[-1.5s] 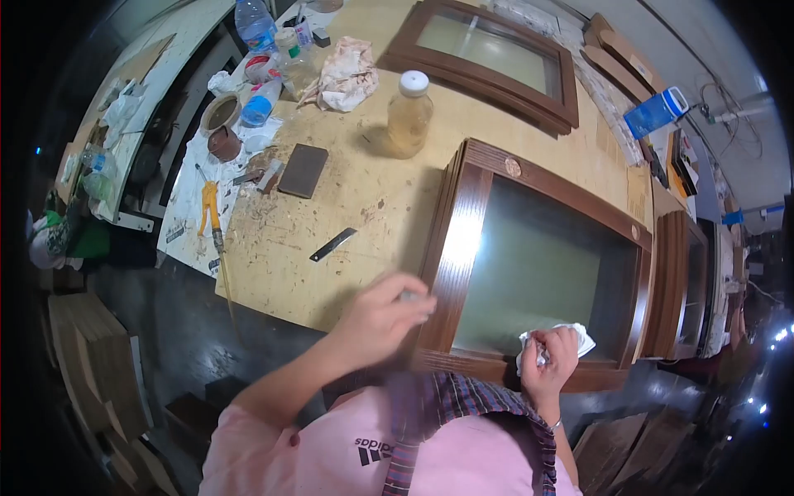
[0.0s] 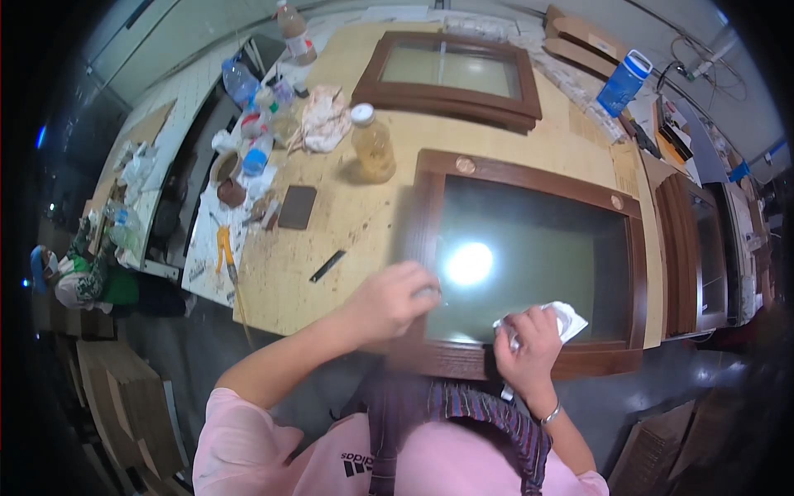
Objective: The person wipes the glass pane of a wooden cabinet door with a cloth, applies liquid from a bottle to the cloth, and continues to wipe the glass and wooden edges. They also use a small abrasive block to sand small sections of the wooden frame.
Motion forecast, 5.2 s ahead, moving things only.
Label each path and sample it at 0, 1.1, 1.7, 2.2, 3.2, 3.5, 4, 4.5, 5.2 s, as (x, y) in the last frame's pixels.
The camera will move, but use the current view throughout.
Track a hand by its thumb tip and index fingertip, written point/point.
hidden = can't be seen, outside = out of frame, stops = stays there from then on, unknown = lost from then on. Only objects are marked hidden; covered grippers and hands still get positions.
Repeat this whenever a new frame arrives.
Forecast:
white cloth: (552, 322) (493, 345) (441, 200) (457, 171) (447, 189) (511, 208) (602, 349) (580, 307) (578, 305)
small abrasive block: (428, 294) (488, 310) (561, 304) (543, 309) (540, 301) (546, 305) (651, 363) (658, 279) (635, 226)
left hand: (418, 305)/(432, 299) (478, 288)/(498, 298) (427, 203)/(431, 169) (435, 169)/(440, 155) (430, 206)/(440, 186) (494, 231)/(504, 212) (578, 373)/(613, 360) (564, 310)/(583, 297) (564, 311)/(580, 295)
right hand: (504, 329)/(510, 324) (481, 324)/(485, 294) (558, 315)/(554, 301) (540, 314)/(541, 309) (535, 310)/(539, 303) (534, 311)/(542, 296) (650, 369)/(651, 357) (655, 285)/(657, 269) (633, 232)/(633, 224)

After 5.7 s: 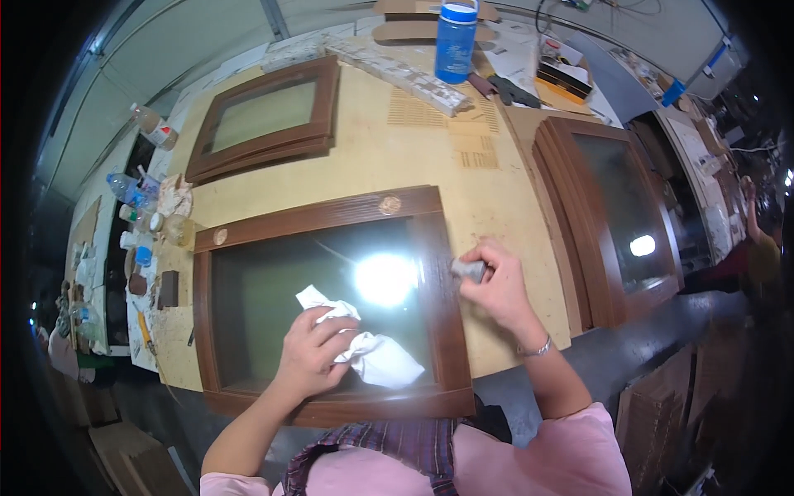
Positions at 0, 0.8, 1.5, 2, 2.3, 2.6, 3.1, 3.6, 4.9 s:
white cloth: (362, 343) (375, 328) (440, 223) (393, 388) (372, 397) (285, 386) (230, 384) (238, 391) (237, 381)
small abrasive block: (468, 268) (510, 382) (500, 354) (510, 350) (522, 348) (522, 342) (527, 335) (538, 330) (204, 432)
left hand: (345, 350)/(355, 336) (350, 330)/(360, 312) (436, 255)/(446, 217) (369, 381)/(404, 372) (348, 412)/(377, 394) (278, 402)/(290, 385) (225, 410)/(223, 391) (231, 415)/(235, 405) (203, 454)/(206, 423)
right hand: (465, 279)/(467, 267) (502, 385)/(510, 368) (489, 359)/(507, 346) (501, 356)/(518, 344) (511, 351)/(525, 338) (513, 344)/(526, 329) (521, 337)/(533, 324) (530, 329)/(541, 316) (271, 440)/(260, 426)

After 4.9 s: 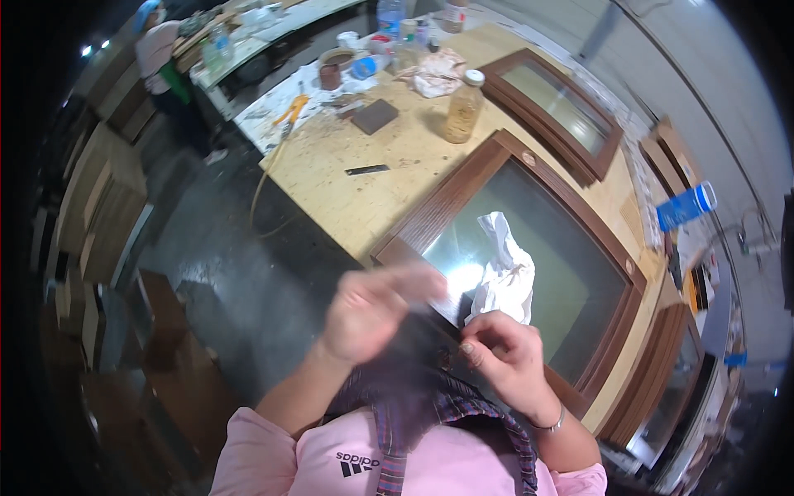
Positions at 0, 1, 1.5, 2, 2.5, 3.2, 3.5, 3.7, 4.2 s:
small abrasive block: (428, 288) (376, 277) (409, 306) (415, 296) (402, 287) (441, 315) (454, 324) (466, 333) (402, 273)
left hand: (391, 306)/(429, 279) (376, 281)/(395, 268) (411, 312)/(429, 300) (413, 300)/(433, 288) (399, 289)/(417, 278) (550, 425)/(560, 411) (550, 430)/(567, 417) (449, 337)/(473, 327) (401, 280)/(412, 264)
right hand: (464, 348)/(464, 328) (500, 343)/(494, 303) (504, 333)/(501, 297) (501, 330)/(499, 297) (513, 320)/(508, 294) (511, 317)/(509, 292) (500, 317)/(499, 292) (508, 320)/(506, 293) (511, 327)/(507, 300)

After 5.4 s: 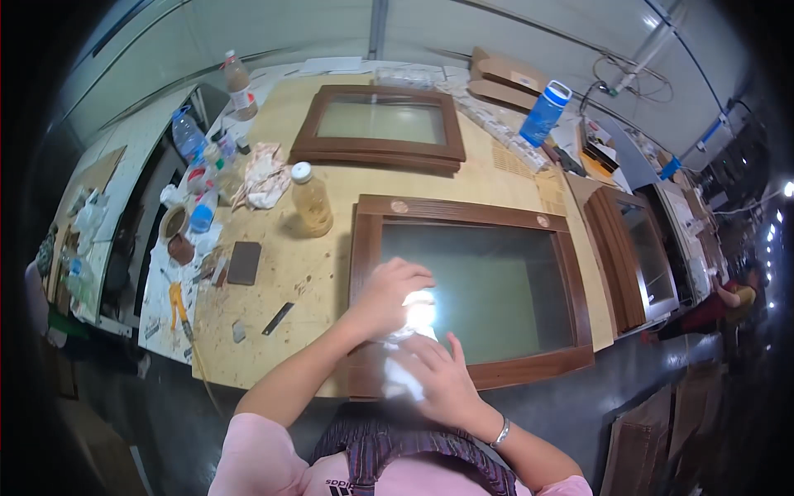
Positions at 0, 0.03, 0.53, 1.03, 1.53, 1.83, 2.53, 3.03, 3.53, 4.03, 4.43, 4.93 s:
white cloth: (407, 345) (411, 345) (426, 337) (567, 345) (530, 378) (515, 360) (587, 344) (565, 352) (500, 370) (311, 385) (395, 345) (531, 354)
left hand: (419, 299)/(427, 279) (420, 302)/(427, 283) (414, 310)/(420, 296) (386, 297)/(392, 294) (524, 380)/(543, 354) (494, 395)/(534, 380) (575, 377)/(594, 359) (556, 388)/(576, 368) (478, 408)/(511, 381) (319, 400)/(315, 380) (403, 380)/(402, 335) (498, 364)/(548, 348)
right hand: (416, 387)/(396, 354) (422, 381)/(404, 347) (436, 370)/(424, 340) (561, 374)/(557, 361) (557, 364)/(555, 325) (570, 311)/(580, 298) (568, 312)/(567, 302) (564, 320)/(564, 299) (565, 317)/(567, 300) (567, 284)/(575, 279) (573, 287)/(583, 277) (567, 290)/(579, 278)

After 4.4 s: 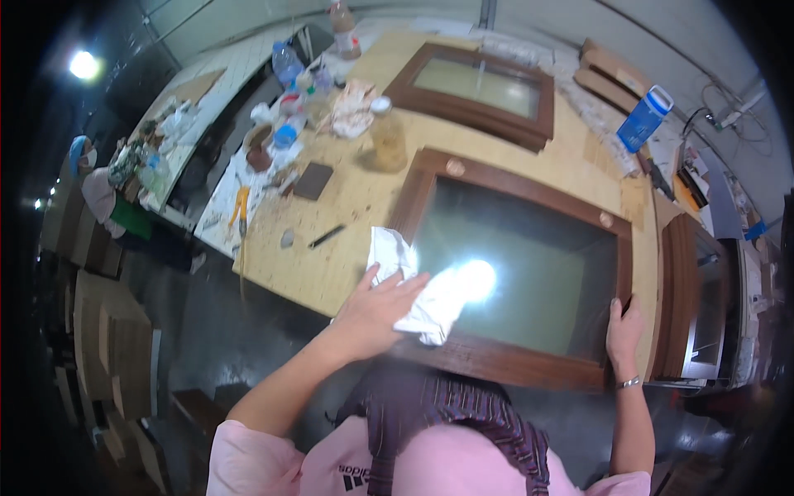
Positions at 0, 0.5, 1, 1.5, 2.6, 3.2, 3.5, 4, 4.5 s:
white cloth: (414, 288) (545, 347) (437, 217) (435, 218) (480, 217) (461, 228) (361, 233) (365, 195) (355, 188)
left hand: (410, 325)/(424, 280) (509, 345)/(563, 347) (449, 246)/(459, 217) (447, 243)/(454, 216) (487, 240)/(502, 221) (396, 201)/(406, 187) (312, 192)/(334, 190) (361, 211)/(356, 171) (337, 187)/(346, 178)
right hand: (618, 299)/(631, 294) (610, 300)/(627, 293) (610, 301)/(627, 293) (609, 300)/(625, 293) (610, 301)/(627, 293) (522, 237)/(518, 215) (442, 227)/(439, 200) (385, 188)/(368, 187) (383, 152)/(401, 128)

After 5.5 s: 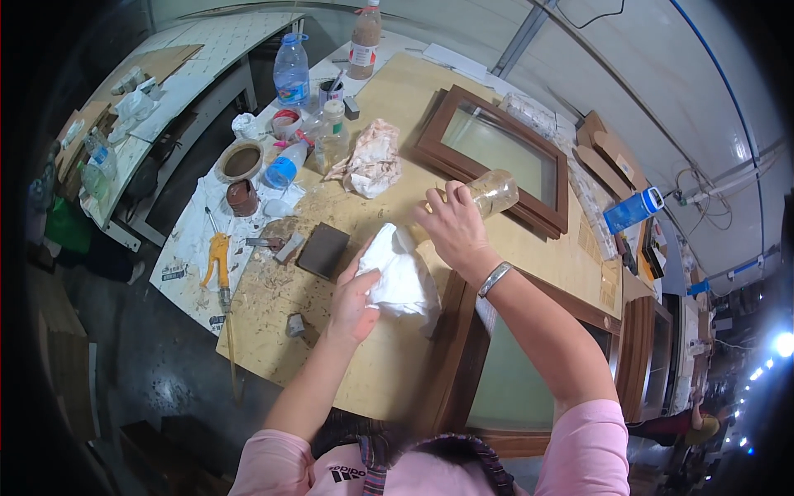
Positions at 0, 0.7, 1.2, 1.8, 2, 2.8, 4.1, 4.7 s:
white cloth: (397, 273) (395, 281) (452, 304) (547, 326) (570, 348) (521, 326) (473, 310) (496, 303)
white-capped bottle of yellowish liquid: (478, 198) (430, 202) (438, 218) stops
wooden cabinet door frame: (533, 366) (533, 366) (533, 366) (533, 366) (533, 366) (533, 366) (539, 371) (562, 352)
left hand: (380, 273)/(380, 238) (382, 284)/(383, 249) (441, 314)/(457, 272) (545, 375)/(563, 357) (549, 388)/(570, 370) (508, 376)/(529, 363) (469, 358)/(480, 335) (497, 273)/(497, 254)
right hand: (435, 221)/(429, 208) (416, 217)/(428, 188) (575, 278)/(587, 259) (600, 366)/(599, 364) (606, 366)/(599, 367) (608, 361)/(599, 365) (603, 367)/(604, 365) (641, 367)/(644, 359)

